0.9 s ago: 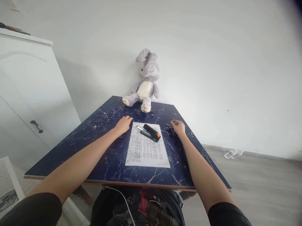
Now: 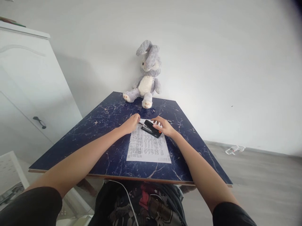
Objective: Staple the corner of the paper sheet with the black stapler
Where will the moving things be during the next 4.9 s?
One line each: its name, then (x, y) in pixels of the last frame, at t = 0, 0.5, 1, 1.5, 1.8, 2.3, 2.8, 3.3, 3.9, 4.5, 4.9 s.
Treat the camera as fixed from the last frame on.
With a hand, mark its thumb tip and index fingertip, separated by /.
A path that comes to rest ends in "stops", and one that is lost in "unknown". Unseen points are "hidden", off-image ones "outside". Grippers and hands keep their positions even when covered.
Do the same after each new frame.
black stapler: (151, 129) (150, 128) (150, 128) (151, 128) (150, 128) (151, 127) (154, 123) (167, 124) (166, 127) stops
printed paper sheet: (148, 141) (148, 141) (148, 141) (148, 141) (148, 141) (152, 141) (152, 141) (147, 137) stops
left hand: (140, 119)/(140, 121) (143, 122)/(145, 122) (144, 127)/(144, 126) (143, 127)/(143, 126) (141, 127)/(142, 125) (140, 127)/(141, 123) (145, 127)/(144, 124) (140, 126)/(141, 122) stops
right hand: (152, 125)/(150, 121) (150, 131)/(147, 124) (151, 130)/(148, 125) (150, 130)/(148, 125) (151, 130)/(148, 125) (151, 128)/(149, 124) (155, 125)/(152, 120) (167, 124)/(164, 121) (164, 126)/(160, 123) (153, 125)/(151, 125) (160, 121)/(159, 123)

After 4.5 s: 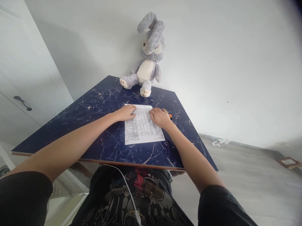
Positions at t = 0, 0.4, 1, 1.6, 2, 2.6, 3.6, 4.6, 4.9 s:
black stapler: (164, 115) (163, 116) (164, 108) (153, 123) (171, 130) (171, 130) (144, 120) (156, 120) (156, 120)
printed paper sheet: (143, 124) (142, 123) (143, 124) (145, 130) (144, 130) (143, 129) (137, 129) (152, 128) (152, 128)
strip of staples: (134, 112) (133, 111) (133, 112) hidden hidden hidden hidden (130, 101) (130, 101)
left hand: (135, 115)/(138, 110) (136, 115)/(137, 110) (136, 115)/(138, 111) (139, 111)/(141, 110) (137, 109)/(139, 109) (127, 96)/(130, 100) (133, 104)/(136, 107) (140, 114)/(145, 115) (140, 113)/(144, 114)
right hand: (150, 114)/(148, 113) (158, 110)/(157, 112) (161, 102)/(164, 107) (149, 120)/(153, 121) unknown

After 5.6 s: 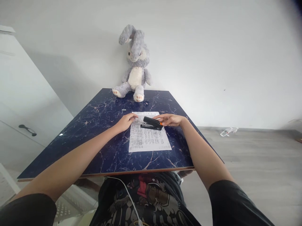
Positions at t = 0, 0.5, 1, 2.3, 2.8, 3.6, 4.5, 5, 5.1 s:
black stapler: (152, 123) (150, 123) (146, 115) (147, 121) stops
strip of staples: (124, 110) (124, 110) (124, 110) (124, 110) (124, 111) (125, 112) (130, 114) (131, 115) (132, 115)
strip of staples: hidden hidden hidden (142, 113) (147, 111) (167, 114) (163, 113) stops
left hand: (133, 119)/(138, 118) (133, 117)/(138, 116) (135, 112)/(135, 114) (139, 116)/(137, 112) (133, 112)/(133, 111) (126, 114)/(128, 113) (133, 113)/(132, 114) (134, 116)/(135, 115) (133, 115)/(136, 115)
right hand: (162, 125)/(153, 119) (152, 129)/(146, 122) (151, 117)/(140, 114) (144, 121)/(143, 115) (149, 111)/(148, 111) (169, 110)/(167, 111) (166, 111)/(164, 111) stops

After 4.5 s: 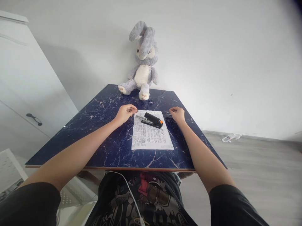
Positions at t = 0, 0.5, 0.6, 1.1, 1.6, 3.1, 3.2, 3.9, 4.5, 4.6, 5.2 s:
black stapler: (152, 120) (152, 120) (152, 120) (152, 120) (152, 120) (161, 115) (168, 114) (165, 119) (160, 119) stops
printed paper sheet: (151, 131) (151, 131) (151, 131) (151, 131) (151, 131) (152, 133) (151, 132) (142, 131) (135, 134) (134, 134) (133, 137)
left hand: (139, 111)/(137, 111) (139, 113)/(140, 112) (138, 113)/(141, 113) (140, 116)/(142, 111) (142, 118)/(144, 112) (144, 120)/(145, 114) (145, 123)/(145, 116) (144, 125)/(146, 117) (143, 121)/(144, 115) (142, 122)/(145, 116) (142, 123)/(146, 116)
right hand: (171, 111)/(169, 111) (169, 111)/(168, 111) (169, 111)/(167, 111) (169, 112)/(166, 112) (167, 112)/(165, 112) (157, 111)/(158, 113) (163, 110)/(164, 111) (162, 116)/(161, 116) (157, 119)/(155, 117) stops

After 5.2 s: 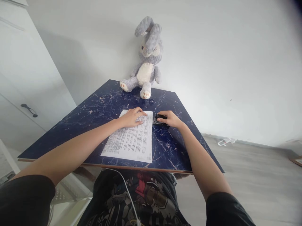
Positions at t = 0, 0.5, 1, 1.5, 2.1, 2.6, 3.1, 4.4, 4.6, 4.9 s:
black stapler: (161, 119) (160, 119) (159, 121) (160, 120) (152, 116) (156, 115) (155, 120) (149, 116) stops
printed paper sheet: (132, 135) (134, 139) (135, 139) (133, 139) (138, 137) (145, 132) (143, 133) stops
left hand: (143, 122)/(147, 115) (145, 124)/(148, 117) (144, 124)/(147, 118) (144, 124)/(147, 118) (144, 129)/(146, 115) (145, 129)/(145, 115) (143, 129)/(145, 114) (141, 110)/(141, 108) (142, 109)/(142, 110) (142, 111)/(141, 111)
right hand: (157, 119)/(156, 117) (155, 118)/(155, 118) (153, 115)/(153, 119) (152, 117)/(154, 119) (151, 115)/(155, 116) (155, 115)/(156, 115) (162, 122)/(154, 117) (155, 120)/(145, 114) (150, 118)/(142, 115) (149, 119)/(141, 115)

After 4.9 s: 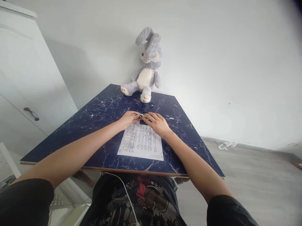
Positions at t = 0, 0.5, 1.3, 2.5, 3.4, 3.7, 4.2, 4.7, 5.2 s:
black stapler: (147, 120) (147, 120) (142, 127) (153, 119) (147, 122) (148, 124) stops
printed paper sheet: (142, 137) (142, 137) (142, 137) (142, 137) (142, 137) (142, 137) (142, 137) (157, 141) (161, 143)
left hand: (143, 115)/(142, 115) (143, 114)/(141, 115) (139, 105)/(146, 117) (142, 113)/(144, 115) (140, 116)/(144, 117) (135, 117)/(140, 117) (138, 122)/(140, 121) (149, 136)/(150, 126) (150, 136)/(152, 129)
right hand: (149, 122)/(142, 119) (150, 122)/(141, 118) (141, 132)/(139, 125) (152, 120)/(153, 118) (145, 124)/(144, 119) (168, 117)/(167, 114) (161, 116)/(158, 116) (159, 121)/(156, 118) (170, 127)/(166, 126)

